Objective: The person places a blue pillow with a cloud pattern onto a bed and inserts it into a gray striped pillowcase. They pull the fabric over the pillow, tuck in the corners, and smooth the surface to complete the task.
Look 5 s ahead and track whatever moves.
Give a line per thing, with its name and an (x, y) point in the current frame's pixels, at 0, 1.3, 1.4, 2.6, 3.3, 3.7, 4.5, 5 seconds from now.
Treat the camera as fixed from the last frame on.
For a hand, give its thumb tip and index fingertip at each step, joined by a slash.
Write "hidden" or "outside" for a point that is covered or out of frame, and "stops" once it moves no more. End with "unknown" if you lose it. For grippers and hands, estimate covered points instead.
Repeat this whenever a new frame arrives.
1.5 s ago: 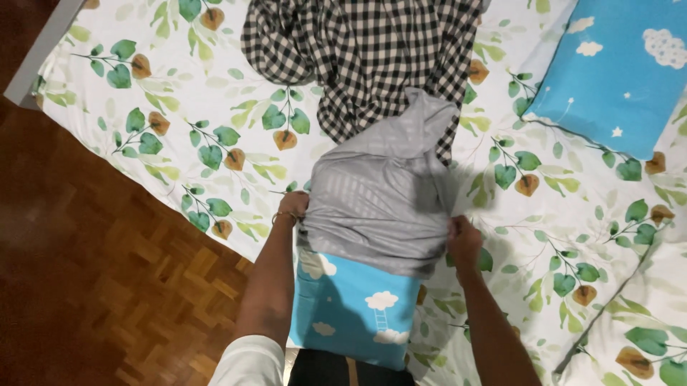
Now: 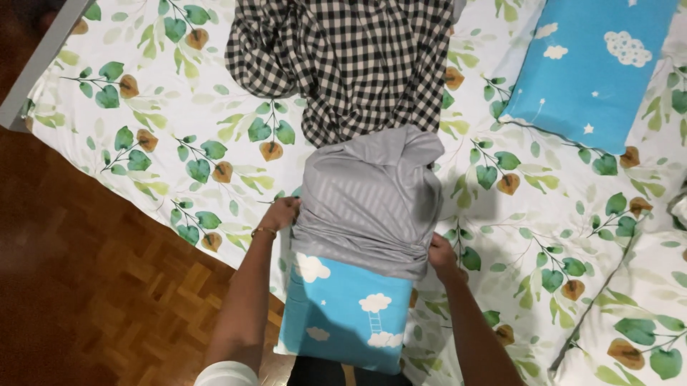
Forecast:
blue cloud-pattern pillow: (348, 300) (367, 266) (367, 266) (373, 265) (376, 264) (373, 262) (362, 284) (358, 285)
gray striped pillowcase: (370, 202) (387, 183) (389, 182) (396, 180) (398, 184) (397, 179) (389, 186) (387, 188)
left hand: (299, 203)/(301, 207) (327, 205)/(317, 210) (328, 192)/(319, 196) (347, 177)/(336, 174) (337, 184)/(325, 192) (327, 170)/(327, 169) (327, 203)/(326, 204) (331, 206)/(329, 204)
right hand: (419, 241)/(415, 233) (442, 240)/(440, 241) (444, 226)/(446, 227) (425, 202)/(437, 191) (461, 219)/(460, 214) (456, 222)/(457, 217) (385, 208)/(390, 197) (373, 212)/(380, 204)

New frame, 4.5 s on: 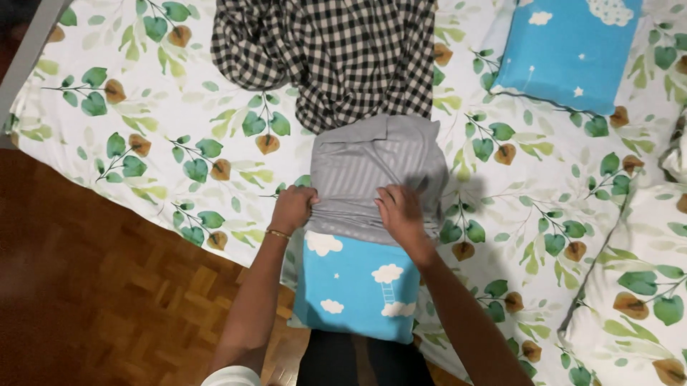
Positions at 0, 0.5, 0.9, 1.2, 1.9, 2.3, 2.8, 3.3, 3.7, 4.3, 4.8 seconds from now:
blue cloud-pattern pillow: (357, 279) (354, 281) (355, 282) (353, 286) (359, 295) (358, 297) (355, 290) (355, 295) (359, 299) stops
gray striped pillowcase: (376, 177) (374, 179) (374, 187) (375, 193) (373, 201) (373, 202) (370, 193) (373, 202) (376, 208) (379, 214) (377, 208)
left hand: (315, 200)/(314, 201) (320, 203)/(318, 201) (310, 214)/(312, 210) (309, 180)/(311, 178) (306, 164)/(307, 168) (310, 203)/(311, 202) (312, 195)/(309, 194) (304, 214)/(308, 214) (310, 167)/(312, 170) (306, 181)/(312, 181) (322, 159)/(324, 159)
right hand: (373, 200)/(377, 189) (363, 206)/(369, 197) (367, 232)/(362, 227) (352, 236)/(356, 236) (385, 203)/(387, 201) (391, 203)/(395, 201) (380, 208)/(381, 203) (384, 247)/(391, 254) (448, 189)/(446, 191) (453, 218)/(450, 214) (450, 197)/(447, 193)

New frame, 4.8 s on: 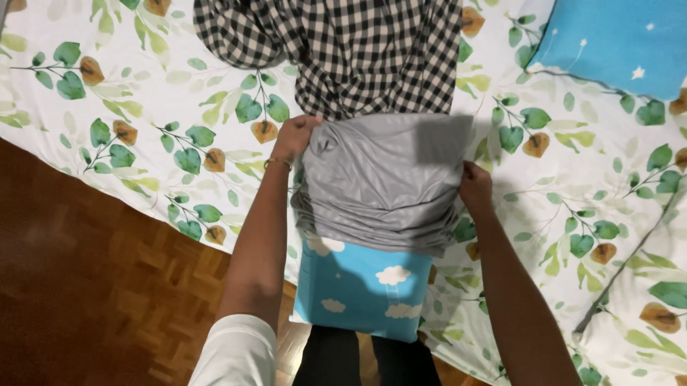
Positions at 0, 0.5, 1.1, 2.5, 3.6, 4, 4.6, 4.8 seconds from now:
blue cloud-pattern pillow: (361, 281) (361, 279) (356, 291) (387, 264) (385, 272) (384, 271) (382, 273) (388, 276)
gray striped pillowcase: (380, 180) (387, 180) (385, 188) (397, 148) (400, 156) (402, 161) (398, 170) (398, 175)
left hand: (319, 125)/(322, 123) (325, 132)/(331, 129) (316, 157)/(321, 155) (334, 171)/(329, 151) (346, 168)/(338, 164) (359, 219)/(354, 216) (341, 183)/(338, 185) (323, 163)/(323, 165)
right hand: (463, 168)/(460, 163) (469, 166)/(465, 162) (471, 179)/(467, 173) (382, 178)/(381, 167) (388, 168)/(382, 163) (382, 190)/(382, 176) (384, 212)/(387, 215) (437, 175)/(440, 175)

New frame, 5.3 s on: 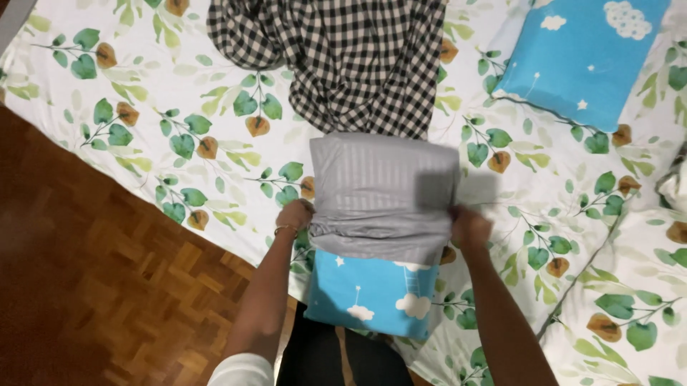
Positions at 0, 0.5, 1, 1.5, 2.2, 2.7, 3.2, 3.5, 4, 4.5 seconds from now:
blue cloud-pattern pillow: (371, 287) (373, 286) (372, 288) (378, 287) (391, 280) (390, 270) (396, 280) (393, 279) (382, 279) (381, 277)
gray striped pillowcase: (382, 197) (391, 195) (398, 196) (404, 198) (378, 183) (383, 177) (389, 189) (394, 190) (401, 191) (401, 189)
left hand: (314, 211)/(306, 214) (364, 177)/(362, 164) (374, 179)/(377, 181) (366, 148)/(361, 141) (434, 155)/(431, 151) (430, 147)/(427, 146) (435, 178)/(436, 178) (434, 181)/(432, 181) (391, 163)/(390, 156) (387, 161)/(381, 163)
right hand: (454, 218)/(452, 216) (450, 192)/(450, 196) (457, 205)/(456, 204) (472, 185)/(477, 183) (435, 167)/(439, 169) (464, 145)/(462, 148) (449, 136)/(451, 139) (455, 180)/(464, 177) (444, 203)/(445, 204) (432, 213)/(433, 214)

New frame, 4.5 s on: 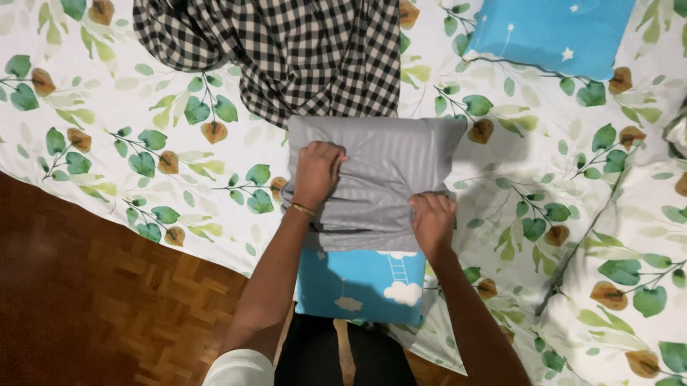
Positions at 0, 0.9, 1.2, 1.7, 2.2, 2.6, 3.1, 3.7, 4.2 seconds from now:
blue cloud-pattern pillow: (360, 281) (374, 287) (369, 300) (334, 287) (317, 301) (302, 344) (315, 340) (315, 268) (409, 229)
gray striped pillowcase: (371, 182) (351, 174) (360, 178) (397, 171) (387, 186) (389, 213) (354, 184) (321, 126) (338, 130)
left hand: (349, 156)/(343, 158) (414, 148)/(399, 126) (393, 124)/(394, 123) (382, 185)/(361, 161) (365, 220)/(364, 213) (354, 270)/(359, 256) (341, 240)/(344, 225) (296, 202)/(292, 180) (285, 186)/(285, 182)
right hand: (410, 202)/(411, 202) (412, 175)/(419, 161) (411, 165)/(420, 158) (384, 130)/(390, 121) (428, 144)/(428, 131) (461, 129)/(467, 126) (402, 142)/(437, 89) (333, 216)/(335, 202) (308, 236)/(302, 228)

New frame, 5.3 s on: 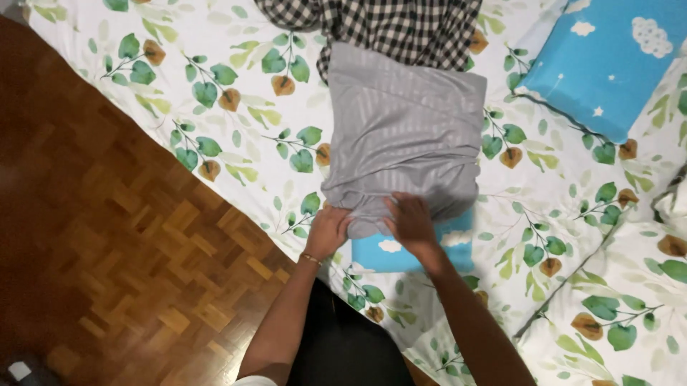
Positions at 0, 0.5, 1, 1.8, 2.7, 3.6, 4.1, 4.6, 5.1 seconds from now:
blue cloud-pattern pillow: (395, 253) (416, 268) (417, 268) (432, 262) (427, 241) (417, 265) (417, 263) (411, 253) (407, 264)
gray striped pillowcase: (404, 139) (403, 163) (398, 166) (401, 171) (409, 143) (423, 162) (427, 158) (435, 155) (436, 168)
left hand: (353, 219)/(351, 216) (349, 209)/(345, 197) (346, 209)/(346, 211) (367, 201)/(357, 202) (432, 204)/(437, 185) (425, 242)/(427, 239) (421, 242)/(424, 236) (402, 224)/(404, 217) (392, 239)/(392, 229)
right hand: (384, 218)/(384, 198) (387, 193)/(387, 194) (388, 230)/(387, 227) (426, 177)/(468, 169) (461, 214)/(461, 204) (488, 178)/(485, 186) (472, 199)/(471, 201) (437, 222)/(440, 223) (455, 225)/(456, 225)

